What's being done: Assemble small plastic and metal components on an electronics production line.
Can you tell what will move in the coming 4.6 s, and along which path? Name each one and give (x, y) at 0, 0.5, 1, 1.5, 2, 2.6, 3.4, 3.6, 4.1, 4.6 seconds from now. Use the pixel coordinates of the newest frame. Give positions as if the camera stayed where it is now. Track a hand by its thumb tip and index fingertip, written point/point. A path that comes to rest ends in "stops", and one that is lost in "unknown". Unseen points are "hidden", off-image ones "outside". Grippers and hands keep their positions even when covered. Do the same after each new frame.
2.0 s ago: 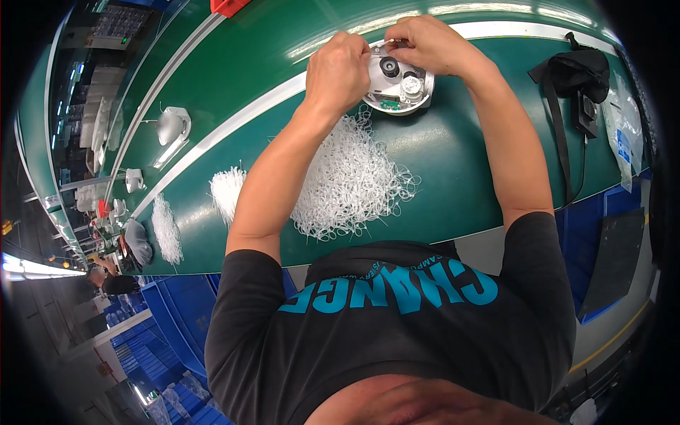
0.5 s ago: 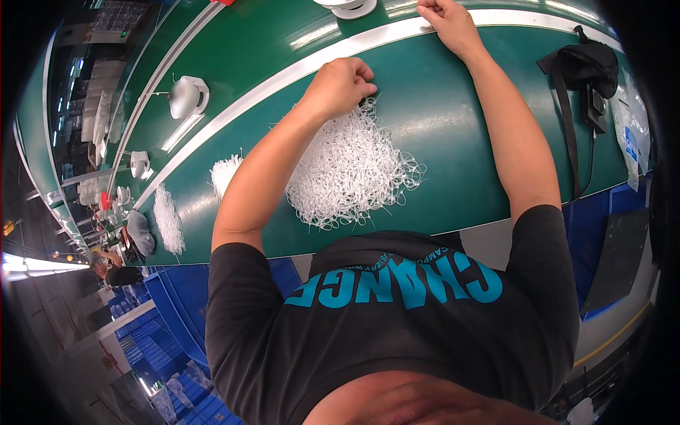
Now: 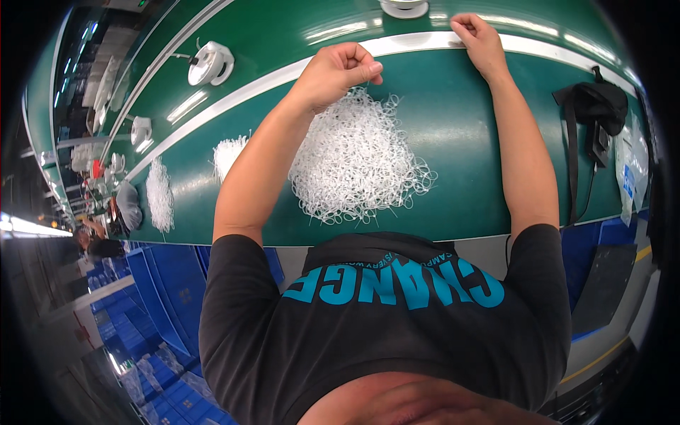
white round plastic housing: (210, 64) (216, 57) (246, 35) (440, 59) (452, 69) (453, 70) (451, 73) (451, 71) (437, 70) (430, 73)
white looped cable tie: (377, 76) hidden hidden hidden (376, 20) (411, 19) (419, 38) hidden hidden hidden
left hand: (378, 70)/(372, 71) (208, 69)/(219, 75) (235, 49)/(243, 46) (398, 52)/(403, 58) (376, 22)/(375, 20) (406, 21)/(404, 13) (416, 44)/(409, 41) (414, 48)/(409, 44) (401, 44)/(399, 40) (397, 40)/(387, 35)
right hand: (453, 23)/(452, 22) (453, 22)/(453, 21) (437, 18)/(432, 17) (419, 15)/(415, 12) (424, 24)/(416, 28) (421, 29)/(415, 31) (422, 23)/(424, 27) (434, 10)/(434, 19) (424, 46)/(423, 42) (427, 29)/(426, 25)

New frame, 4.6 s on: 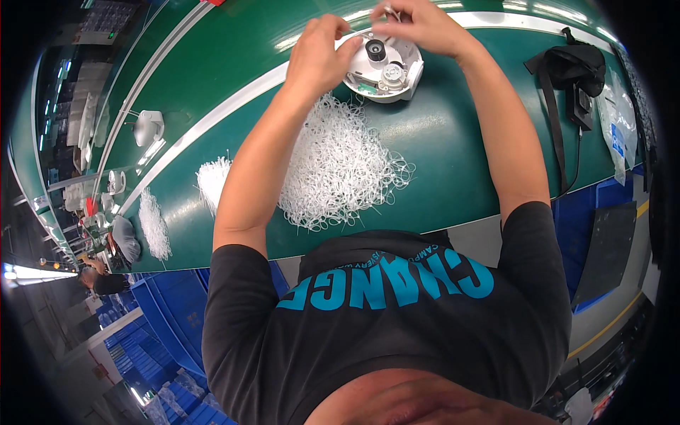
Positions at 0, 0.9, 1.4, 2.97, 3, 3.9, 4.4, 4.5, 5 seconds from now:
white round plastic housing: (382, 66) outside stops
white round plastic housing: (149, 127) (149, 127) (149, 127) (209, 61) (217, 55) (394, 63) (398, 64) (397, 64) (390, 64)
white looped cable tie: hidden hidden (370, 94) hidden hidden (334, 23) (349, 11) (350, 10) (363, 23)
left hand: (354, 37)/(345, 34) (293, 29)/(289, 42) (367, 97)/(361, 87) (200, 80)/(206, 77) (208, 77)/(215, 72) (332, 24)/(332, 24) (345, 11)/(340, 7) (347, 14)/(342, 10) (367, 27)/(359, 27)
right hand: (383, 20)/(382, 17) (407, 7)/(408, 8) (408, 8)/(407, 7) (367, 21)/(364, 11) (357, 22)/(354, 12) (373, 19)/(370, 18) (371, 25)/(369, 19) (371, 24)/(369, 19) (370, 23)/(361, 16)

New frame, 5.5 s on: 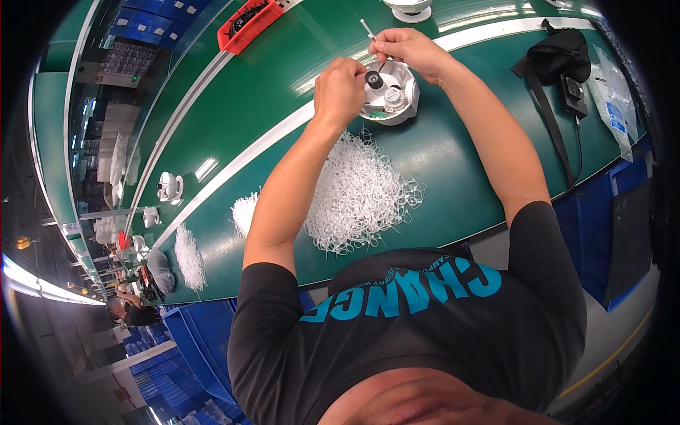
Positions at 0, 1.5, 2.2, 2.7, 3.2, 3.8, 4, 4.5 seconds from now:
white round plastic housing: (387, 92) (381, 90) (320, 32) stops
white looped cable tie: hidden hidden hidden hidden (363, 131) (341, 101) (316, 103) hidden
left hand: (361, 76)/(362, 73) (355, 80)/(357, 86) (359, 113)/(354, 109) (365, 132)/(364, 127) (363, 127)/(360, 124) (336, 101)/(333, 98) (314, 104)/(314, 101) (219, 139)/(222, 136)
right hand: (375, 46)/(373, 54) (403, 29)/(403, 31) (402, 39)/(401, 38) (403, 39)/(401, 38) (402, 40)/(400, 39) (401, 40)/(400, 39) (404, 39)/(403, 37) (409, 39)/(406, 38)

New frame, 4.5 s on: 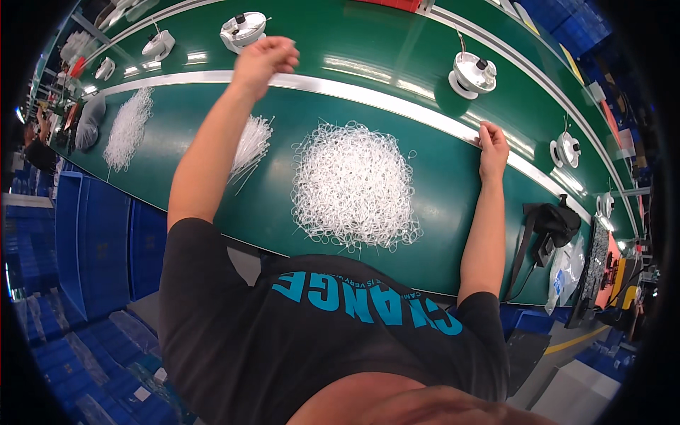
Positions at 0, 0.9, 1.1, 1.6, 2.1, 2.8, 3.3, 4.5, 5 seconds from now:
white round plastic housing: (243, 31) (291, 29) (309, 30) (453, 106) (481, 153) (498, 170) (502, 170) (511, 177) (505, 172)
left hand: (286, 44)/(288, 44) (273, 20)/(275, 33) (291, 31)/(297, 35) (406, 91)/(408, 96) (432, 134)/(433, 137) (449, 140)/(439, 148) (447, 133)/(433, 140) (470, 120)/(467, 114) (458, 123)/(456, 120)
right hand: (482, 127)/(480, 124) (484, 126)/(483, 122) (479, 123)/(479, 118) (451, 105)/(452, 100) (487, 113)/(479, 109) (489, 123)/(478, 118) (487, 121)/(480, 111) (477, 122)/(473, 111) (487, 114)/(479, 112)

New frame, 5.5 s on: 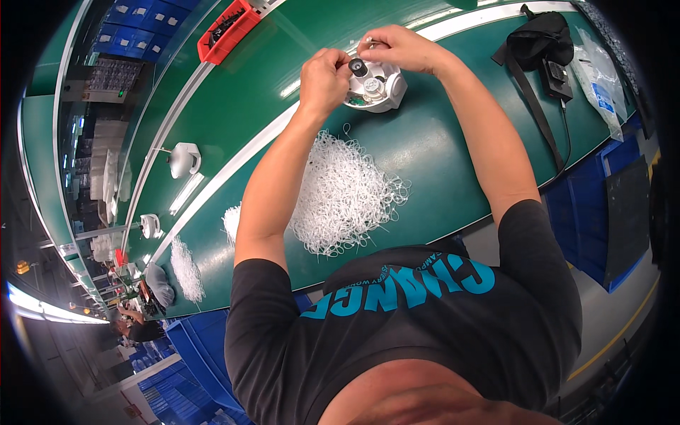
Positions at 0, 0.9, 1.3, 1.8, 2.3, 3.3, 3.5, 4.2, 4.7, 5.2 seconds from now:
white round plastic housing: (373, 83) (339, 57) (307, 42) stops
white round plastic housing: (184, 159) (184, 159) (184, 159) (184, 159) (184, 159) (216, 111) (245, 91) (360, 97) stops
white looped cable tie: (346, 130) (346, 130) (346, 130) (351, 130) (314, 95) hidden hidden hidden hidden (317, 63)
left hand: (349, 67)/(347, 63) (319, 57)/(326, 63) (294, 56)/(298, 64) (344, 130)/(346, 128) (320, 96)/(314, 92) (213, 123)/(220, 118) (236, 106)/(246, 99) (337, 99)/(348, 100) (342, 100)/(352, 105) (318, 66)/(318, 63)
right hand: (365, 50)/(364, 53) (387, 32)/(389, 33) (388, 35)/(387, 33) (388, 36)/(389, 36) (387, 36)/(386, 33) (381, 42)/(378, 39) (362, 49)/(358, 41) (348, 41)/(344, 49) (354, 58)/(343, 59) (350, 58)/(342, 57)

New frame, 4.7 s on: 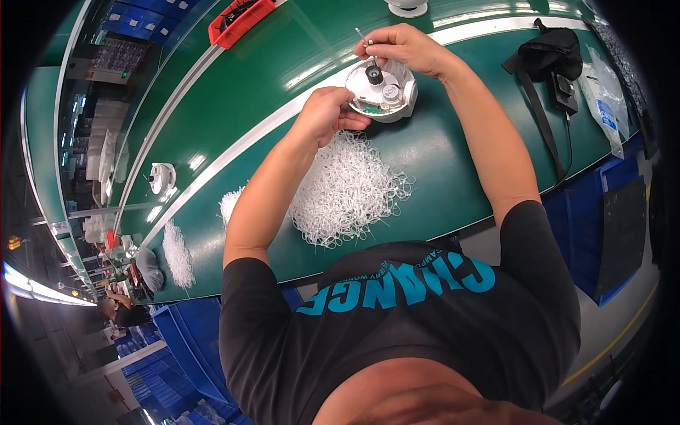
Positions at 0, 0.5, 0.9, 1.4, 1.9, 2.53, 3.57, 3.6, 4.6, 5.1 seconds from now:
white round plastic housing: (380, 89) (382, 90) (383, 88) (383, 88) (381, 89) (384, 86) (392, 94) (392, 93) (331, 43) (331, 43)
white looped cable tie: hidden (332, 53) (341, 44) (352, 47) (355, 56) hidden hidden hidden hidden hidden
left hand: (353, 93)/(362, 99) (332, 57)/(331, 55) (340, 48)/(335, 41) (351, 50)/(349, 44) (359, 62)/(354, 62) (359, 72)/(354, 71) (352, 71)/(345, 69) (352, 71)/(345, 70) (336, 67)/(335, 72) (355, 136)/(351, 131)
right hand: (369, 52)/(357, 53) (365, 52)/(356, 51) (363, 53)/(361, 57) (362, 55)/(361, 58) (360, 54)/(357, 52) (369, 49)/(368, 58) (383, 73)/(383, 65) (383, 71)/(383, 64) (397, 39)/(400, 37) (399, 39)/(401, 38)

